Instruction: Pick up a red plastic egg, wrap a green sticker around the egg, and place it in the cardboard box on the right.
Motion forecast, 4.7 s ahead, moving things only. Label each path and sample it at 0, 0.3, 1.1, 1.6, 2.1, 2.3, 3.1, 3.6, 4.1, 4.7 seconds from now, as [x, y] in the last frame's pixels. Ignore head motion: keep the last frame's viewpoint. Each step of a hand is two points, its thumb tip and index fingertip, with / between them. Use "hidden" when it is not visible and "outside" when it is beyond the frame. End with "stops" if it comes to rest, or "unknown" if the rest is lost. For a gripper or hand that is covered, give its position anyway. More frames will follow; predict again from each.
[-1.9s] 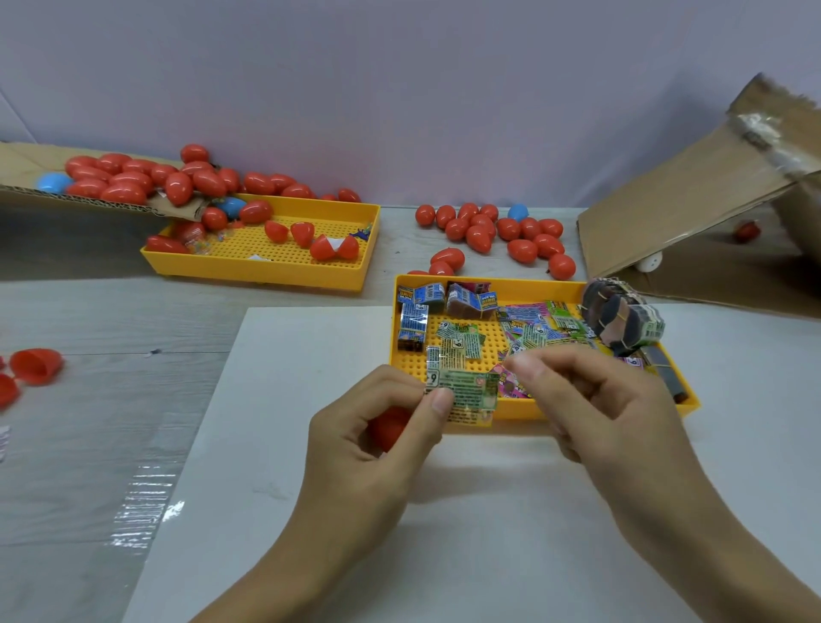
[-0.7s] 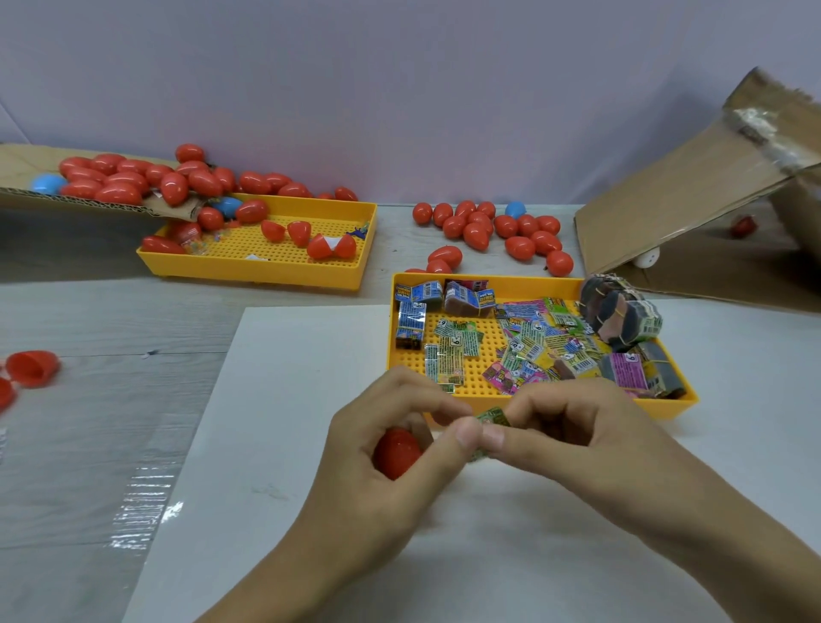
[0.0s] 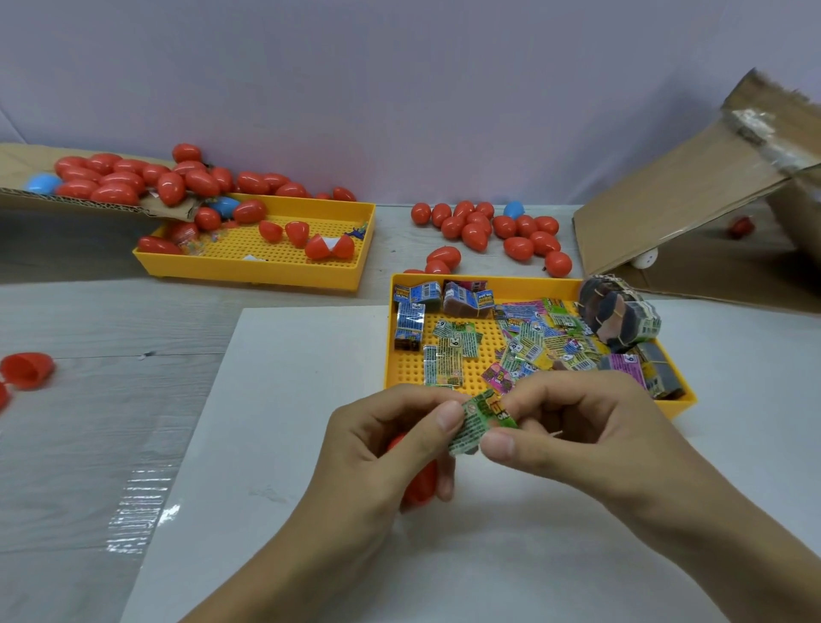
red plastic egg: [417, 478] [408, 464] [410, 468] [415, 464] [431, 471] [435, 471] [432, 411] [439, 410] stops
left hand: [457, 416]/[474, 411] [479, 432]/[485, 421] [454, 421]/[445, 419] [452, 422]/[448, 430] [461, 423]/[471, 441] [457, 435]/[474, 445] [460, 427]/[437, 378] [473, 431]/[463, 382] stops
right hand: [489, 462]/[502, 454] [485, 452]/[502, 454] [486, 450]/[493, 443] [479, 457]/[482, 449] [485, 437]/[490, 429] [485, 424]/[467, 369] [488, 411]/[472, 401] [482, 411]/[472, 401] [487, 404]/[471, 399] [489, 403]/[475, 402]

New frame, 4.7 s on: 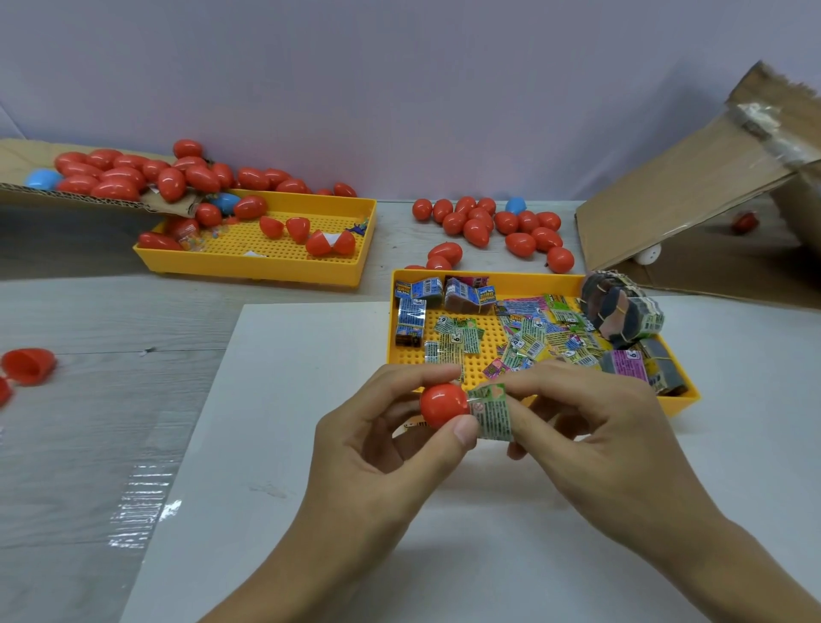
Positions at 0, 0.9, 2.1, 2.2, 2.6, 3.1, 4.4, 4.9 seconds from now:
red plastic egg: [444, 405] [446, 409] [443, 404] [443, 404] [442, 409] [453, 413] [473, 412] [482, 421]
green sticker sleeve: [490, 412] [491, 426] [481, 427] [483, 426] [480, 428] [493, 421] [503, 425] [501, 428]
left hand: [471, 428]/[466, 375] [474, 426]/[468, 369] [464, 428]/[460, 356] [466, 429]/[459, 355] [461, 429]/[460, 351] [471, 432]/[459, 361] [480, 435]/[465, 351] [479, 434]/[483, 366]
right hand: [490, 399]/[476, 398] [505, 407]/[464, 383] [491, 411]/[474, 398] [494, 410]/[475, 399] [489, 427]/[473, 407] [500, 403]/[493, 414] [490, 400]/[455, 412] [493, 397]/[456, 406]

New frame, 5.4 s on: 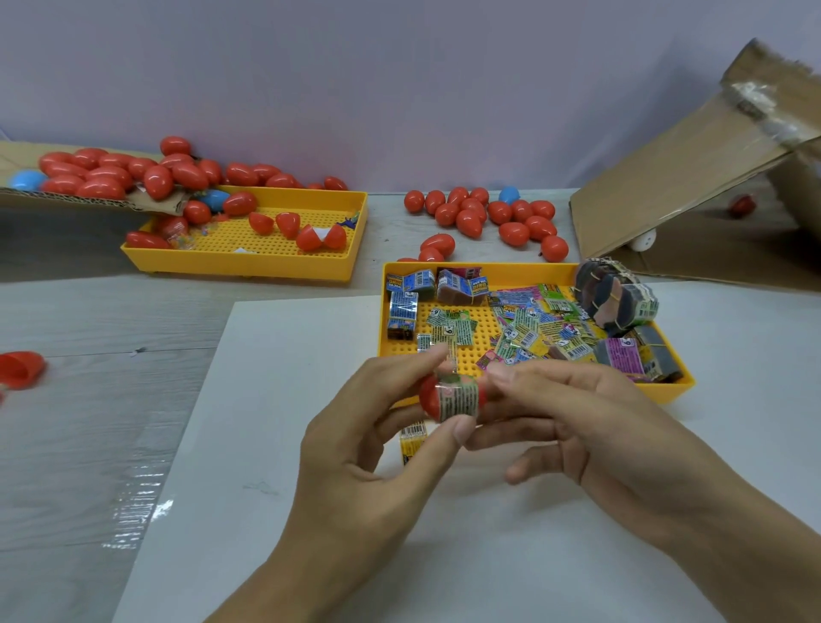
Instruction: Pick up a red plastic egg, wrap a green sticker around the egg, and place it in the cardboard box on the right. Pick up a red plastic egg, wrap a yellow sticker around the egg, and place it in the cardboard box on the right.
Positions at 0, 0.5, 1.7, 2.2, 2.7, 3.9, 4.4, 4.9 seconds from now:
red plastic egg: [453, 397] [450, 409] [584, 257] hidden hidden hidden hidden hidden
green sticker sleeve: [457, 397] [462, 409] [581, 256] hidden hidden hidden hidden hidden
red plastic egg: [437, 243] [437, 243] [437, 243] [437, 243] [437, 243] [497, 263] [479, 385] [463, 385]
left hand: [459, 422]/[452, 343] [477, 436]/[461, 355] [440, 415]/[429, 378] unknown
right hand: [499, 381]/[462, 402] [481, 391]/[470, 408] [596, 282]/[622, 242] outside [454, 378]/[426, 394] [479, 338]/[441, 404] [493, 352]/[471, 478] [483, 366]/[460, 452]

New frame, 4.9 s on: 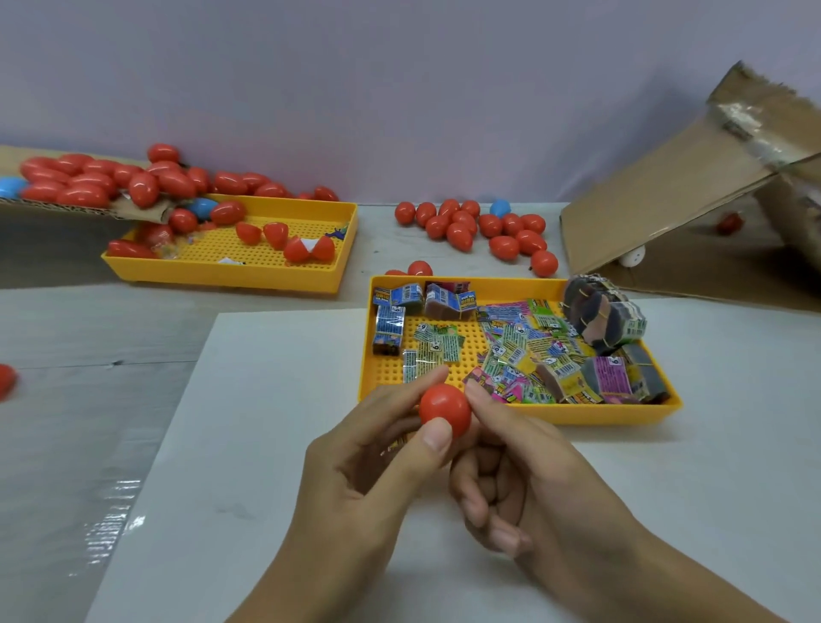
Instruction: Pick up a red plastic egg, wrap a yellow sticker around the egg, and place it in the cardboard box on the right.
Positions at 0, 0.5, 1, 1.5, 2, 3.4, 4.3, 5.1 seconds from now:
red plastic egg: [444, 410] [442, 408] [438, 409] [437, 401] [434, 414] [383, 389] [380, 390] [388, 396]
yellow sticker sleeve: [404, 471] [404, 471] [404, 471] [404, 471] [404, 471] [433, 432] [427, 420] [448, 422]
left hand: [441, 433]/[451, 365] [442, 444]/[436, 372] [439, 441]/[434, 376] [408, 428]/[418, 368] [434, 444]/[398, 344] [405, 410]/[430, 412] [407, 423]/[410, 419] [448, 440]/[436, 413]
right hand: [465, 389]/[440, 479] [455, 424]/[446, 443] [444, 446]/[425, 423] [443, 447]/[445, 368] [456, 429]/[450, 387] [461, 421]/[503, 483] [495, 420]/[442, 425] [477, 439]/[460, 444]

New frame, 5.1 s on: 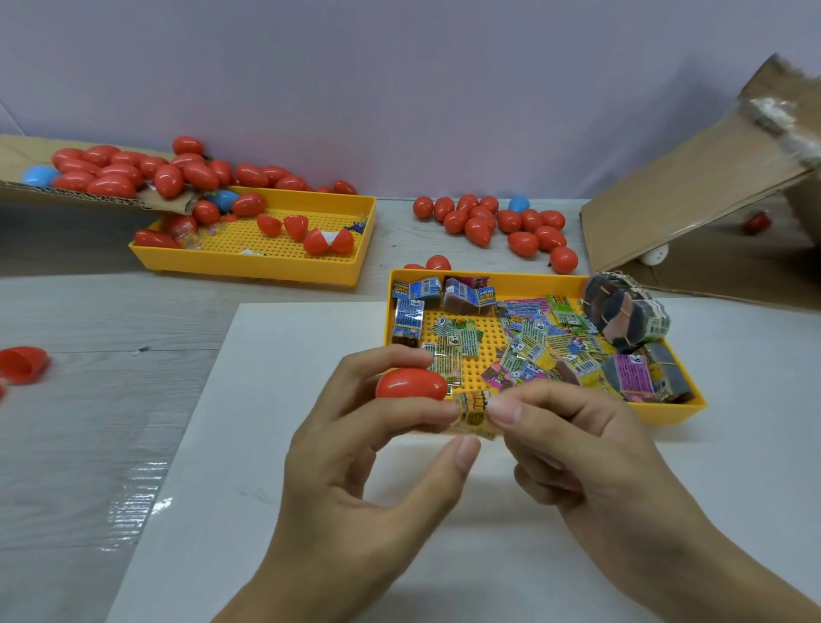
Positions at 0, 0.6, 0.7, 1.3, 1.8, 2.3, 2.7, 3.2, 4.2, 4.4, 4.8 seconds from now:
red plastic egg: [412, 387] [424, 391] [428, 389] [442, 421] [445, 424] [433, 411] [442, 408] [460, 419] [471, 430] [471, 433] [476, 436]
yellow sticker sleeve: [473, 412] [483, 396] [487, 388] [476, 417] [473, 415] [469, 409] [472, 413] [489, 433] [495, 441] stops
left hand: [474, 430]/[461, 404] [453, 434]/[460, 423] [445, 419]/[469, 400] [467, 443]/[472, 381] [472, 442]/[473, 370] [453, 432]/[444, 357] [457, 433]/[452, 360] [466, 442]/[460, 360] [494, 456]/[475, 371] [486, 460]/[482, 372] [484, 456]/[481, 373]
right hand: [506, 429]/[483, 435] [513, 401]/[483, 407] [509, 394]/[490, 403] [485, 416]/[480, 445] [485, 415]/[493, 457] [490, 403]/[470, 423] [476, 407]/[473, 423] [463, 425]/[465, 416] [490, 416]/[464, 414] stops

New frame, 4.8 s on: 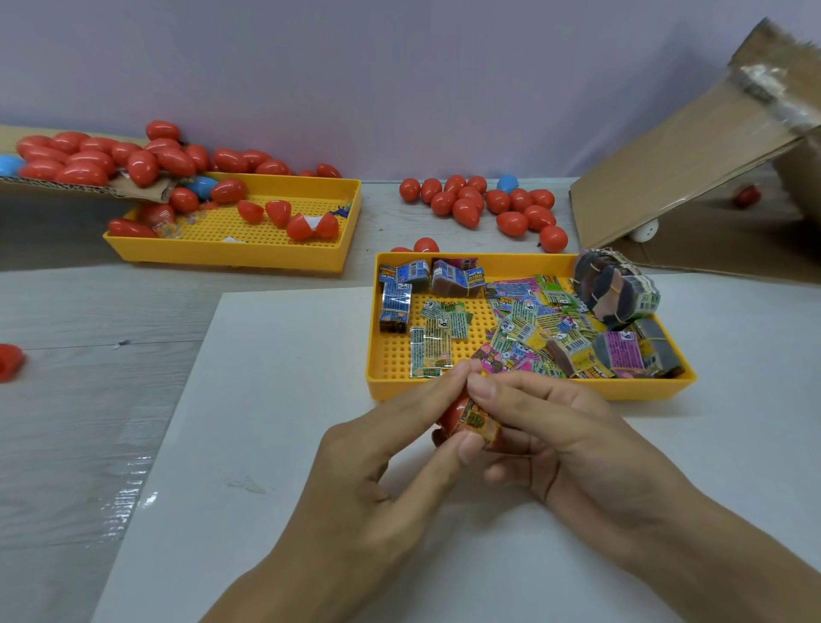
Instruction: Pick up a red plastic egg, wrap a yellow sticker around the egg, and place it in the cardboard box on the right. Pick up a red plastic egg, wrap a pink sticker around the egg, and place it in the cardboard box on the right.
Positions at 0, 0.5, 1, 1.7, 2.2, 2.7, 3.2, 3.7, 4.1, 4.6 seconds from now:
red plastic egg: [464, 417] [479, 433] [445, 395] hidden hidden hidden hidden hidden hidden hidden
yellow sticker sleeve: [480, 423] [480, 432] [444, 394] hidden hidden hidden hidden hidden hidden hidden
red plastic egg: [426, 245] [426, 245] [426, 245] [426, 245] [426, 245] [426, 245] [451, 240] [496, 231] [478, 383] [466, 388]
left hand: [473, 437]/[469, 354] [467, 425]/[481, 419] [437, 430]/[427, 339] unknown
right hand: [478, 395]/[449, 398] [446, 447]/[490, 333] [453, 423]/[451, 373] unknown

